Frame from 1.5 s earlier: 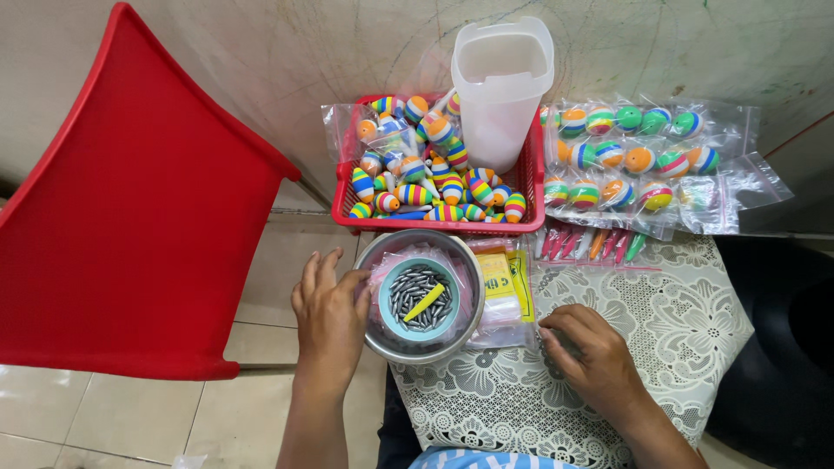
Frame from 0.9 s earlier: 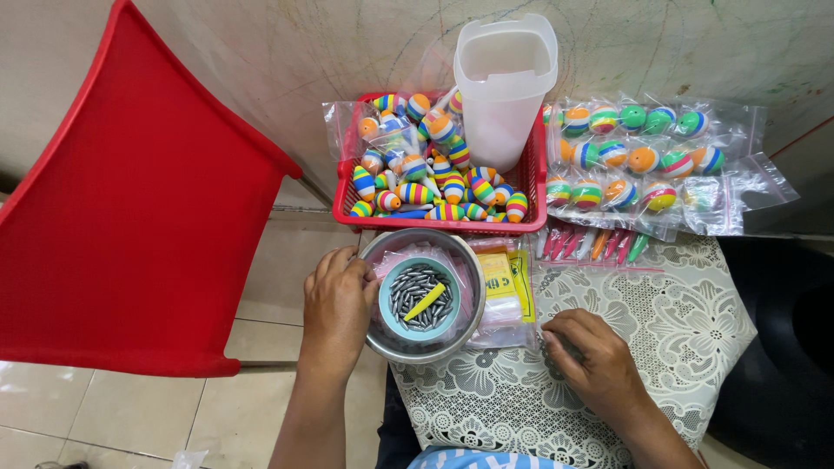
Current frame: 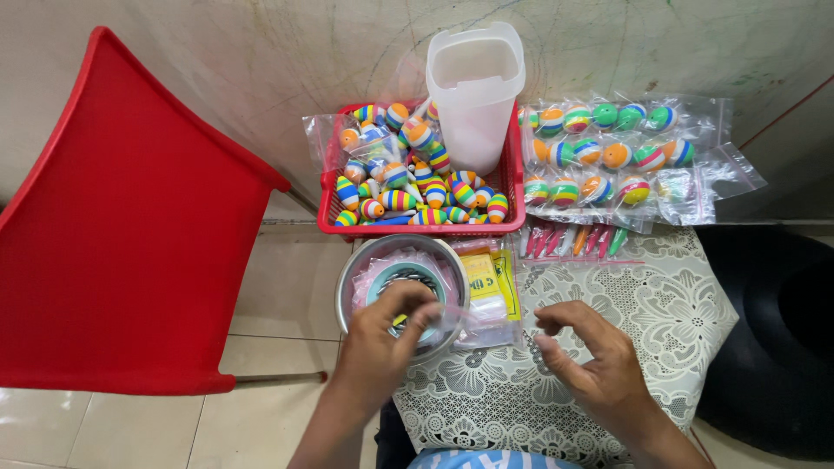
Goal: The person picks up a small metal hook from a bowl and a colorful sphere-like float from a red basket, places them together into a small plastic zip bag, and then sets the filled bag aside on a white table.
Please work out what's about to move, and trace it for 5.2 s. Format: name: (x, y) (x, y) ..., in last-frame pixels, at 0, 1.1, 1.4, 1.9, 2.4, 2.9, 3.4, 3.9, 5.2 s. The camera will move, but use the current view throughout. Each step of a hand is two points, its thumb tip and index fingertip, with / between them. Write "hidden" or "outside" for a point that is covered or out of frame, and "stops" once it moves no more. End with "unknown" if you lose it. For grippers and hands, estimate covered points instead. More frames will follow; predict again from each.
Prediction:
slim yellow float: (400, 319) (400, 319) (400, 319) (400, 319) (400, 319) (400, 319) (400, 319) hidden (518, 331)
small clear zip bag: (451, 319) (529, 346) (525, 362) (532, 351) (532, 340) (523, 335) (484, 349) (355, 319) (503, 332)
left hand: (435, 311)/(435, 307) (520, 351)/(511, 367) (549, 412)/(540, 328) (547, 358)/(534, 327) (504, 324)/(506, 335) (538, 366)/(502, 305) (500, 352)/(489, 326) (388, 308)/(362, 285) (538, 336)/(523, 293)
right hand: (537, 342)/(533, 319) (548, 336)/(545, 348) (523, 363)/(554, 369) (525, 387)/(575, 340) (556, 357)/(550, 345) (542, 351)/(531, 337) (493, 361)/(492, 345) (399, 317)/(412, 321) (526, 342)/(533, 321)

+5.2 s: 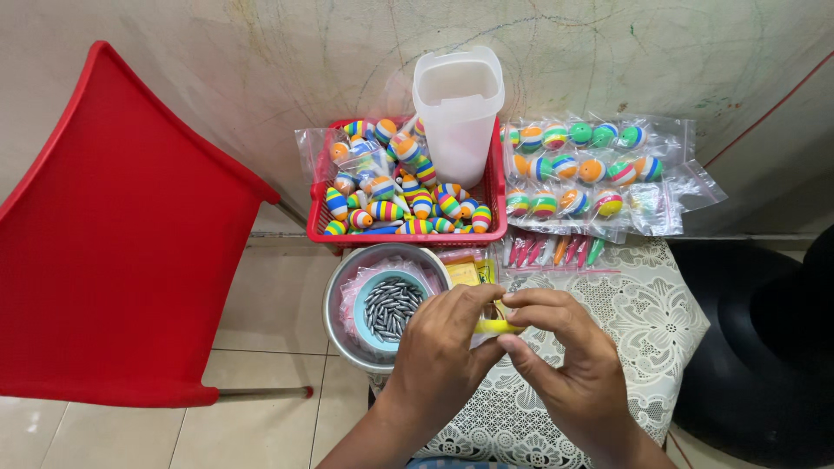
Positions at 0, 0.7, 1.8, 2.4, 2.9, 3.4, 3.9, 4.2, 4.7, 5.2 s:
slim yellow float: (496, 327) (501, 326) (474, 328) (482, 339) (504, 330) (481, 350) (480, 357) (485, 359) hidden hidden
small clear zip bag: (483, 332) (492, 327) (487, 331) (495, 344) (514, 340) (506, 346) (511, 356) (511, 358) (506, 357) (505, 362)
left hand: (517, 335)/(502, 295) (505, 344)/(497, 319) (502, 328)/(491, 323) (491, 350)/(488, 339) (522, 381)/(508, 341) (517, 340)/(513, 336) (512, 340)/(507, 338) (516, 346)/(507, 343) (508, 343)/(504, 343) (510, 353)/(507, 346)
right hand: (505, 341)/(511, 320) (524, 348)/(534, 334) (515, 346)/(519, 345) (531, 343)/(527, 332) (529, 330)/(526, 332) (518, 348)/(518, 345) (516, 349)/(514, 348) (511, 350)/(515, 351) (506, 351)/(506, 355) (510, 358)/(512, 364)

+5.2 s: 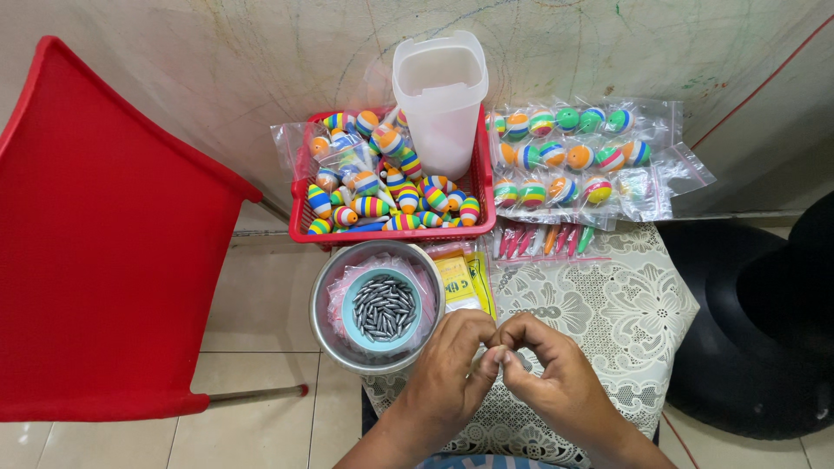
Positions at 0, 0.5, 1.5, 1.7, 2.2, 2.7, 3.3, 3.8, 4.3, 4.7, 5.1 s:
slim yellow float: hidden hidden hidden hidden hidden (614, 265) (600, 236) stops
small clear zip bag: (496, 360) (500, 355) (483, 344) (482, 343) (486, 346) (611, 269) (599, 241) stops
left hand: (500, 351)/(497, 343) (499, 348)/(497, 345) (471, 333)/(468, 334) (466, 329)/(464, 332) (497, 338)/(492, 338) (486, 349)/(480, 322) (495, 354)/(491, 332) (491, 352)/(488, 331) (492, 352)/(489, 332) (491, 354)/(486, 333) (444, 339)/(441, 319)
right hand: (501, 354)/(503, 361) (499, 355)/(503, 364) (501, 359)/(505, 367) (500, 357)/(506, 365) (487, 359)/(486, 349) (610, 282)/(615, 286) (601, 252)/(605, 246) (612, 250)/(612, 240) (598, 250)/(608, 240) (604, 247)/(607, 239) (613, 242)/(614, 239)

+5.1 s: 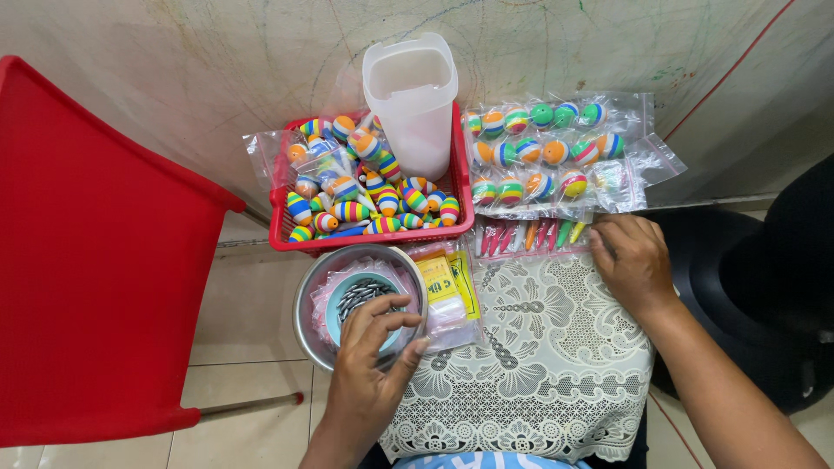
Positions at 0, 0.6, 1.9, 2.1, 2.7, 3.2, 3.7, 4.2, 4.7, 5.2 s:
left hand: (422, 341)/(419, 321) (294, 329)/(306, 292) (405, 323)/(403, 306) (522, 334)/(532, 285) (528, 287)/(508, 241) (520, 286)/(500, 240) (519, 286)/(495, 238) (532, 284)/(520, 239) (532, 278)/(520, 238) (496, 344)/(497, 309)
right hand: (591, 235)/(593, 232) (585, 261)/(587, 265) (548, 285)/(564, 242) (547, 268)/(561, 220) (534, 260)/(542, 221) (524, 264)/(533, 224) (520, 265)/(529, 224) (527, 268)/(533, 224) (530, 271)/(532, 225) (544, 299)/(544, 254)

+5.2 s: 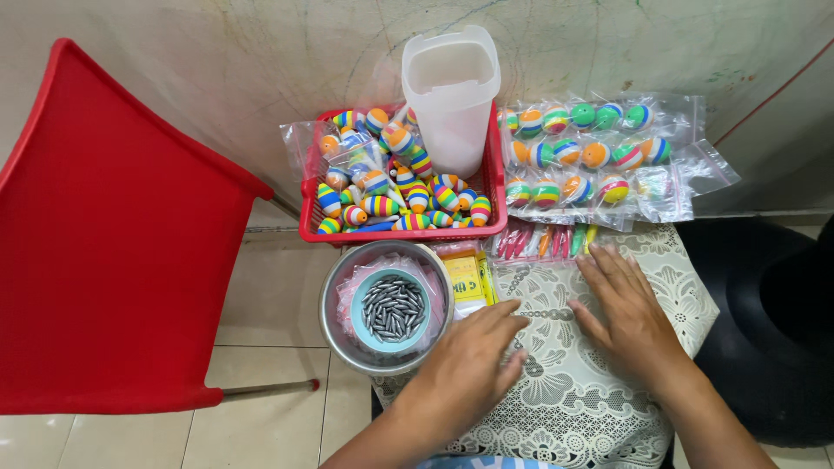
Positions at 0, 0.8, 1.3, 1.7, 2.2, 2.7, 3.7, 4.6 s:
slim white float: hidden hidden (381, 209) (401, 313) stops
small clear zip bag: hidden hidden hidden hidden hidden (345, 285) (495, 379) (512, 365)
left hand: (524, 351)/(526, 315) (395, 192)/(400, 193) (369, 194)/(366, 196) (382, 298)/(377, 299) (341, 299)/(344, 281) (347, 295)/(341, 287) (496, 369)/(499, 331) (494, 375)/(492, 365)
right hand: (574, 306)/(577, 260) (560, 323)/(561, 294) (560, 323)/(560, 299) (559, 325)/(559, 300) (560, 325)/(558, 302) (560, 323)/(559, 301) (508, 385)/(498, 346) (535, 354)/(544, 369)

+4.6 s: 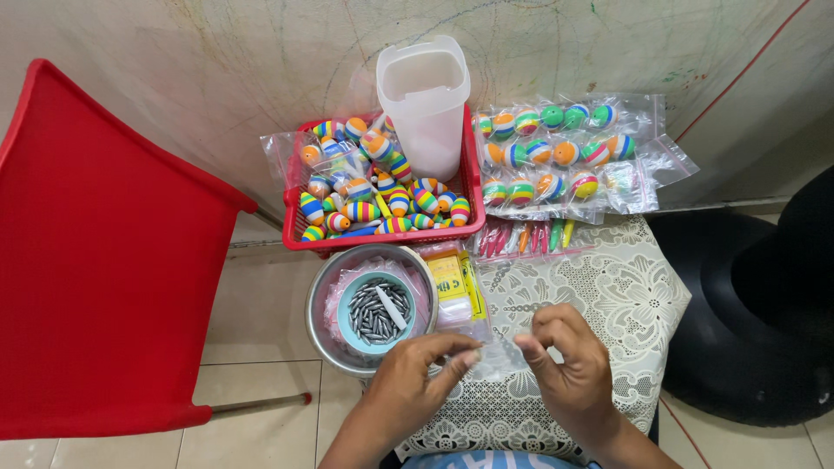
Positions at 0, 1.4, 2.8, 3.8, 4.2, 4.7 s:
slim white float: (391, 307) (391, 307) (391, 307) (382, 296) (478, 323) (512, 340)
small clear zip bag: (499, 356) (501, 365) (472, 362) (332, 362) (423, 346) (467, 355)
left hand: (482, 366)/(480, 357) (485, 360)/(472, 356) (486, 375)/(475, 346) (361, 362)/(348, 320) (454, 346)/(434, 303) (507, 361)/(484, 312)
right hand: (520, 343)/(531, 358) (523, 383)/(519, 369) (471, 383)/(472, 372) (393, 312)/(386, 311) (495, 332)/(505, 300) (531, 354)/(548, 327)

